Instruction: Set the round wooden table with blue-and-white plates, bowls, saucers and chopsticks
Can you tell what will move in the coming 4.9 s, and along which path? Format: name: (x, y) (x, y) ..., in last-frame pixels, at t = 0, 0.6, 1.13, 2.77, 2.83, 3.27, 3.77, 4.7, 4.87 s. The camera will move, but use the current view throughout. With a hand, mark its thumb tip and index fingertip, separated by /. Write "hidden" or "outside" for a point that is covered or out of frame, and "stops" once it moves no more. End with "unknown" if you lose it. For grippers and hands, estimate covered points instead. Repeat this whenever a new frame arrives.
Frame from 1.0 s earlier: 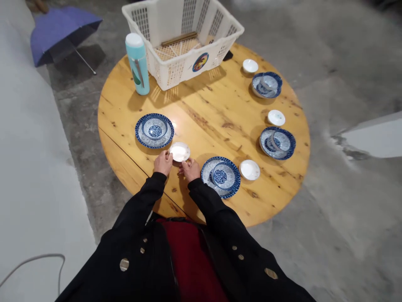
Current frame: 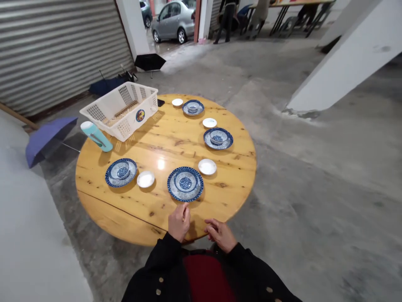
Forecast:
left hand: (188, 210)/(192, 205) (288, 228)/(287, 226) (300, 184)/(299, 183) unknown
right hand: (207, 227)/(204, 224) (338, 251)/(325, 251) (329, 197)/(319, 201) (280, 101)/(274, 109) (276, 99)/(271, 107) (258, 84)/(256, 92) (226, 77)/(224, 84) (190, 77)/(190, 84) (180, 74)/(179, 80)

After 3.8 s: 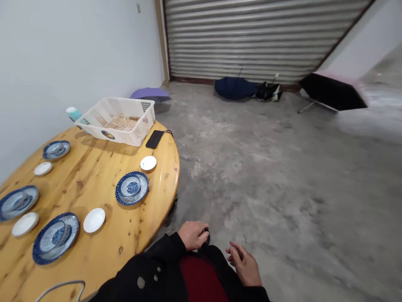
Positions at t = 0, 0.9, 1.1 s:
left hand: (206, 235)/(209, 231) (194, 166)/(195, 166) (186, 166)/(188, 166)
right hand: (231, 247)/(228, 244) (211, 163)/(212, 167) (201, 144)/(202, 147)

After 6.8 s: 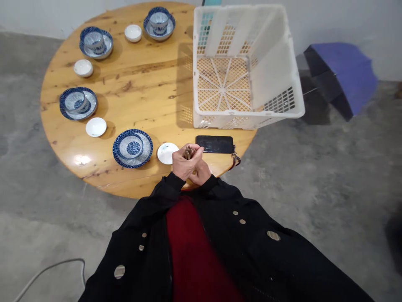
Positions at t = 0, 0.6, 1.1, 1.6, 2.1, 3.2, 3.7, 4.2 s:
bundle of wooden chopsticks: (189, 154) (192, 154) (195, 156) (197, 154) (162, 160) (156, 178) (157, 182) (160, 180)
pair of wooden chopsticks: hidden hidden hidden hidden (209, 150) (168, 149) (163, 151) (161, 156)
left hand: (204, 149)/(200, 152) (207, 155)/(202, 156) (205, 156)/(203, 157) (208, 152)/(208, 152) (173, 154)/(179, 154) (166, 177)/(170, 183) (168, 180)/(171, 187) (170, 180)/(172, 185)

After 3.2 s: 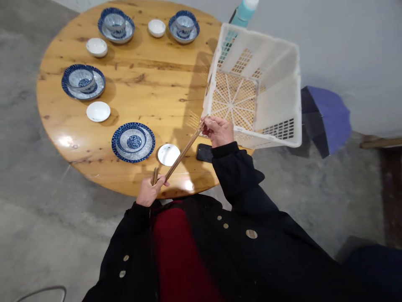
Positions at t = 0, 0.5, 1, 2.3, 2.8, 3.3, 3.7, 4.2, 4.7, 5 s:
bundle of wooden chopsticks: (155, 177) (155, 181) (157, 180) (157, 178) (158, 179) (161, 177) (161, 179) (149, 180) (137, 181) (140, 180)
pair of wooden chopsticks: (185, 151) (178, 152) (171, 156) (169, 153) (169, 154) (170, 153) (170, 154) (167, 151) stops
left hand: (165, 178)/(167, 185) (167, 182)/(167, 189) (167, 181)/(167, 187) (166, 179)/(166, 184) (167, 178)/(168, 183) (169, 179)/(169, 184) (169, 182)/(169, 186) (158, 177)/(160, 181) (148, 175)/(153, 186) (155, 171)/(160, 180)
right hand: (202, 118)/(202, 123) (188, 120)/(189, 124) (172, 133)/(174, 135) (170, 131)/(171, 134) unknown

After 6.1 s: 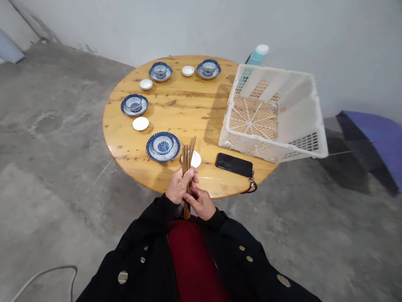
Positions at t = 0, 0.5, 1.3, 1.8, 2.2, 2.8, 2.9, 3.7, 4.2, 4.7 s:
bundle of wooden chopsticks: (187, 180) (195, 187) (207, 196) (158, 184) (121, 186) (108, 190) (111, 189) (121, 186) (116, 180) (110, 179)
pair of wooden chopsticks: hidden hidden hidden hidden hidden hidden hidden (92, 183) (117, 177) (132, 173)
left hand: (195, 169)/(196, 173) (206, 176)/(204, 180) (220, 195)/(214, 204) (166, 190)/(167, 195) (127, 192)/(139, 188) (119, 191)/(124, 181) (121, 190)/(128, 180) (122, 192)/(128, 191) (117, 186)/(124, 188) unknown
right hand: (183, 194)/(185, 198) (207, 173)/(203, 170) (216, 189)/(210, 188) (162, 185)/(158, 182) (116, 191)/(116, 187) (94, 200)/(95, 195) (95, 199)/(98, 193) (86, 177)/(96, 175) unknown

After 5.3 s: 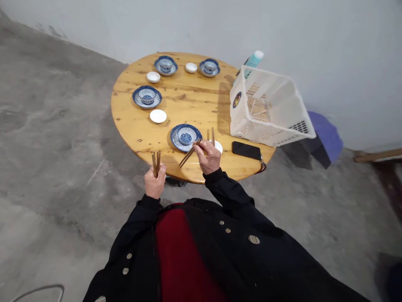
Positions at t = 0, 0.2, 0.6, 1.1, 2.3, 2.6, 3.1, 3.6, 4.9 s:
bundle of wooden chopsticks: (156, 164) (149, 166) (141, 177) (132, 166) (140, 117) (143, 119) stops
pair of wooden chopsticks: (190, 153) (186, 153) (161, 159) (155, 146) (158, 110) (159, 113) stops
left hand: (166, 165)/(165, 170) (157, 166)/(159, 171) (145, 178)/(149, 176) (139, 167)/(141, 179) (142, 120)/(141, 126) (144, 122)/(142, 128) (144, 122)/(142, 127) (144, 122)/(142, 126) (143, 125)/(139, 126)
right hand: (195, 146)/(192, 146) (191, 144)/(189, 146) (169, 142)/(168, 143) (165, 127)/(167, 130) (166, 103)/(167, 103) (166, 107)/(168, 106) (166, 110)/(167, 108) (165, 110)/(165, 108) (166, 112)/(166, 112)

